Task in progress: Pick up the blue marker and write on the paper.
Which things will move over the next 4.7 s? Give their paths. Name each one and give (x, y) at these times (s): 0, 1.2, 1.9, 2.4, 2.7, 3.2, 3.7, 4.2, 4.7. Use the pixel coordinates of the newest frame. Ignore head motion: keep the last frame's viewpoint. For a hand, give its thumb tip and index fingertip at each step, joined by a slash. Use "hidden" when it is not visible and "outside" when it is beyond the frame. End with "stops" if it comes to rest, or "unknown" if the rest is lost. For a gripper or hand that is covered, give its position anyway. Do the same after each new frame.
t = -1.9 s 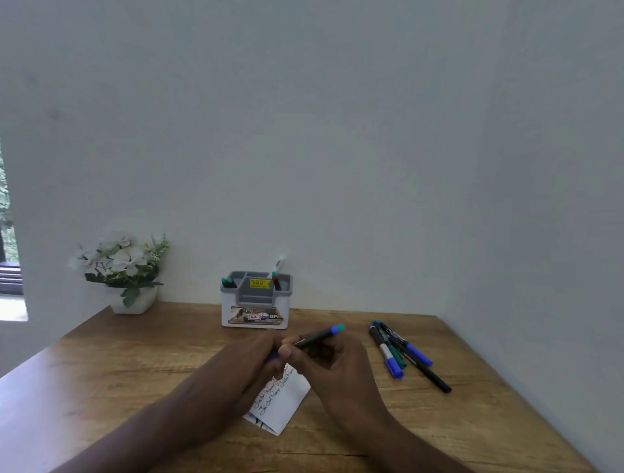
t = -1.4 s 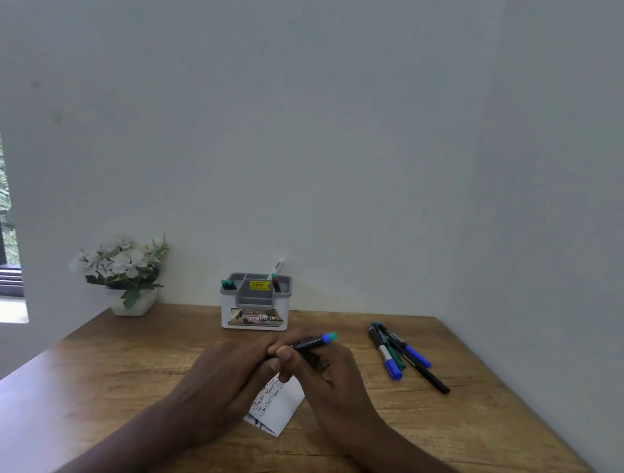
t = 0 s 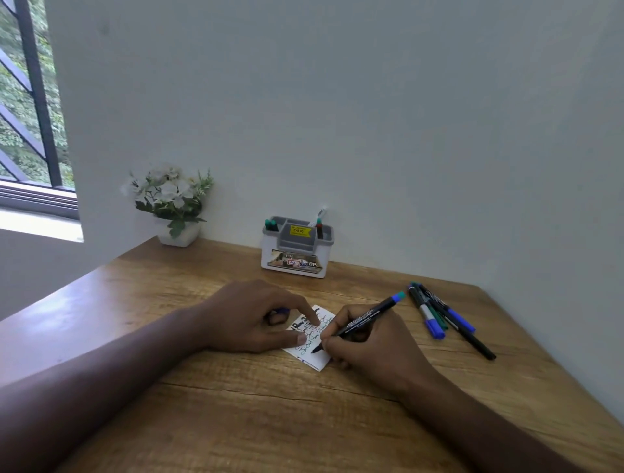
thin black marker with blue and teal end: (361, 322) (363, 322) (362, 322) (367, 320) (369, 319) (370, 316) (371, 315) (372, 315) (381, 306)
right hand: (325, 340)/(325, 339) (323, 340)/(324, 340) (323, 339)/(324, 337) (329, 335)/(329, 336) (329, 333)/(331, 334) (332, 331)/(332, 330) (333, 328)/(335, 329) (335, 328)/(337, 328) (343, 315)/(345, 318)

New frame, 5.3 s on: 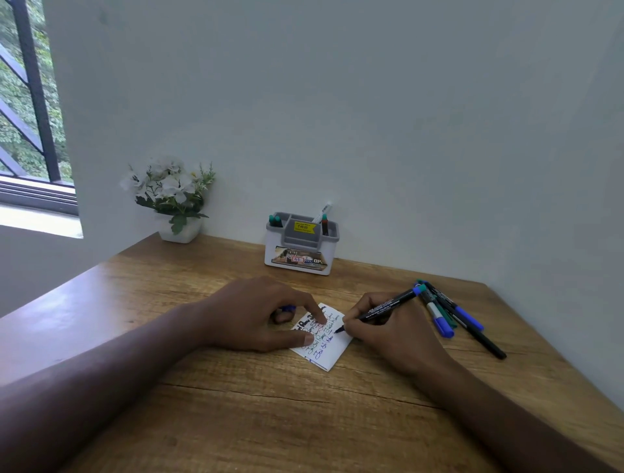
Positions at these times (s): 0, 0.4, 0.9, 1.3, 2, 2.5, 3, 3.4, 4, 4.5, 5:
thin black marker with blue and teal end: (380, 310) (384, 309) (381, 308) (384, 308) (386, 305) (384, 305) (387, 304) (389, 303) (407, 291) (380, 292) (368, 298)
slim blue marker cap: (288, 308) (288, 309) (288, 309) (288, 307) (287, 307) (288, 307) (288, 307) (287, 307) (285, 292) (305, 289) (326, 302)
left hand: (313, 334)/(327, 311) (313, 335)/(327, 310) (313, 334)/(327, 310) (313, 333)/(323, 305) (312, 345)/(324, 303) (313, 344)/(327, 302) (314, 346)/(326, 301) (312, 347)/(326, 303) (298, 313)/(313, 297) (303, 296)/(313, 294) (322, 308)/(327, 309)
right hand: (344, 322)/(346, 323) (347, 321)/(348, 322) (346, 317)/(347, 318) (347, 318)/(349, 318) (349, 313)/(351, 315) (349, 313)/(349, 314) (352, 314)/(353, 315) (354, 312)/(354, 314) (368, 294)/(375, 286) (366, 291)/(364, 284) (347, 303)/(365, 309)

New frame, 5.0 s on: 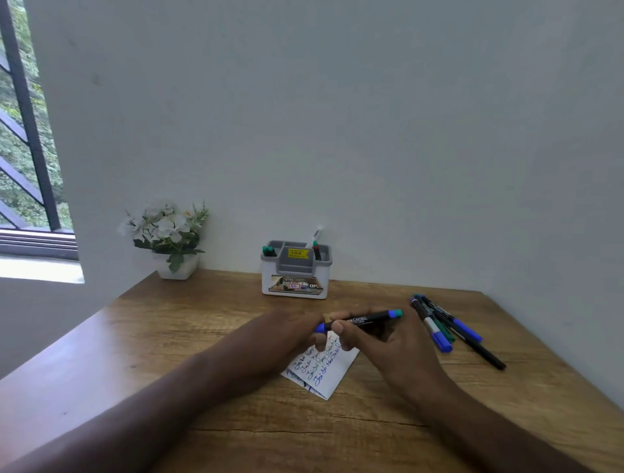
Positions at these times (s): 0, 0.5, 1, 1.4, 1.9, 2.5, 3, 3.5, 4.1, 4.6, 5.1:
thin black marker with blue and teal end: (361, 320) (338, 272) (312, 223) (320, 254) stops
thick black and silver marker with blue end: (431, 325) (431, 325) (412, 314) (396, 305) (377, 294) (348, 309) (348, 307) (372, 329) (351, 345) stops
slim blue marker cap: (321, 328) (318, 286) (320, 250) hidden hidden hidden hidden hidden hidden hidden hidden
wide blue marker cap: (442, 342) (442, 342) (424, 339) (409, 336) (390, 332) hidden hidden hidden hidden hidden hidden
left hand: (319, 334)/(324, 334) (322, 290)/(327, 282) (320, 231)/(311, 237) (322, 241)/(317, 225) (308, 320)/(310, 304) (330, 323)/(330, 320) (331, 324)/(339, 303) (314, 362)/(328, 332) stops
right hand: (340, 327)/(358, 333) (334, 320)/(349, 284) (378, 305)/(384, 292) (429, 320)/(424, 320) (382, 310)/(375, 302) (333, 319)/(330, 306) (339, 317)/(328, 307) (340, 355)/(342, 341) (323, 374)/(324, 368) (324, 370)/(327, 366) (325, 367)/(330, 360)

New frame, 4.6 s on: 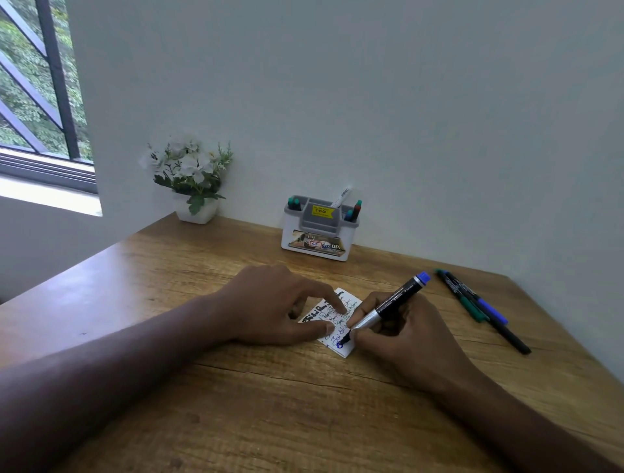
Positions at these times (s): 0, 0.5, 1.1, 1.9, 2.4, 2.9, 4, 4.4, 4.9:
thick black and silver marker with blue end: (385, 308) (387, 307) (392, 305) (401, 298) (397, 303) (399, 301) (400, 297) stops
right hand: (347, 330)/(351, 326) (349, 327)/(354, 321) (353, 325)/(356, 322) (361, 317)/(365, 313) (359, 318)/(363, 317) (361, 317)/(364, 317) (359, 312)/(377, 306) (363, 311)/(369, 312) (367, 307)/(369, 308)

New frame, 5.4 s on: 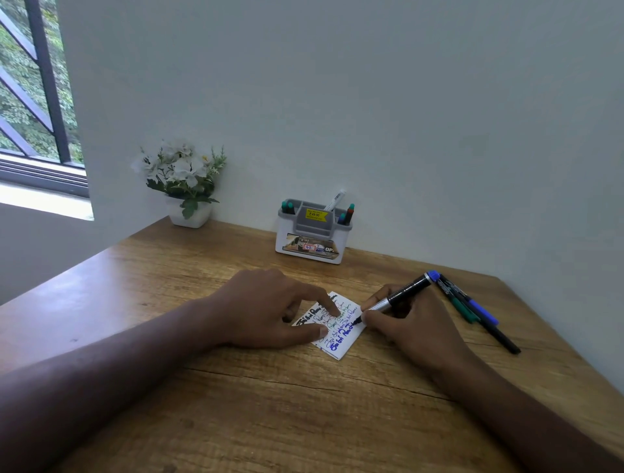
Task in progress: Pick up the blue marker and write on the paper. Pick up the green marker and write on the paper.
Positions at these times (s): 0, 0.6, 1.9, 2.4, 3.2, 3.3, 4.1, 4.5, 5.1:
thick black and silver marker with blue end: (397, 297) (397, 296) (394, 280) (372, 281) (339, 176) (308, 153) (288, 201) stops
thin black marker with green end: (454, 299) (454, 299) (454, 299) (454, 299) (454, 299) (452, 298) (429, 288) (377, 282) (381, 280)
wide blue marker cap: hidden hidden (318, 279) (322, 285) (308, 193) (307, 184) hidden hidden hidden
green marker cap: (465, 311) (465, 311) (465, 311) (465, 311) (465, 311) (455, 310) (375, 302) (334, 298) (312, 297)
left hand: (330, 324)/(342, 298) (329, 325)/(342, 299) (313, 288)/(332, 271) (324, 298)/(335, 288) (328, 198)/(327, 187) (309, 168)/(303, 164) (311, 236)/(305, 221) (366, 302)/(369, 280) (356, 290)/(361, 294)
right hand: (360, 309)/(366, 311) (361, 308)/(367, 306) (390, 280)/(380, 271) (371, 284)/(368, 272) (392, 274)/(413, 231) (411, 274)/(423, 246) (453, 302)/(442, 298) (368, 288)/(367, 279) (370, 282)/(351, 279)

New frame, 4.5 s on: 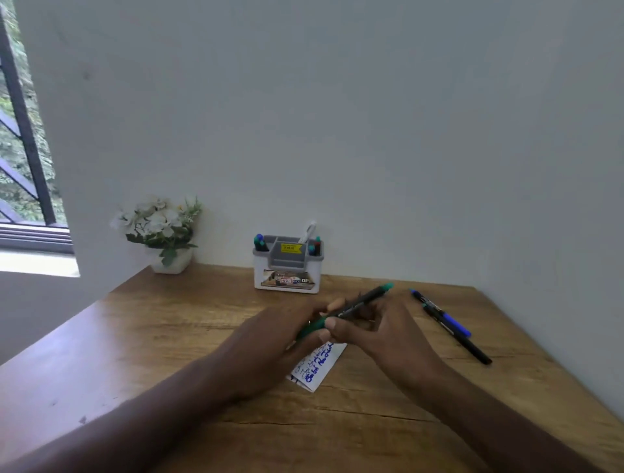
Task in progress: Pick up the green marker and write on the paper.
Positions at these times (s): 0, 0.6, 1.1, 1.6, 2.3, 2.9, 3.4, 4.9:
thin black marker with green end: (346, 310) (347, 308) (375, 295) (361, 329) (352, 334) (354, 331) (354, 331) (384, 307)
green marker cap: (311, 329) (291, 330) (275, 332) (272, 323) stops
left hand: (330, 333)/(335, 309) (319, 323)/(327, 325) (303, 355)/(314, 328) (297, 352)/(299, 319) (300, 356)/(302, 320) (299, 355)/(302, 322) (298, 357)/(302, 323) (298, 330)/(300, 313)
right hand: (331, 319)/(330, 310) (328, 314)/(313, 312) (354, 299)/(350, 302) (323, 353)/(321, 350) (313, 357)/(314, 356) (313, 355)/(316, 356) (316, 353)/(318, 353) (344, 319)/(341, 316)

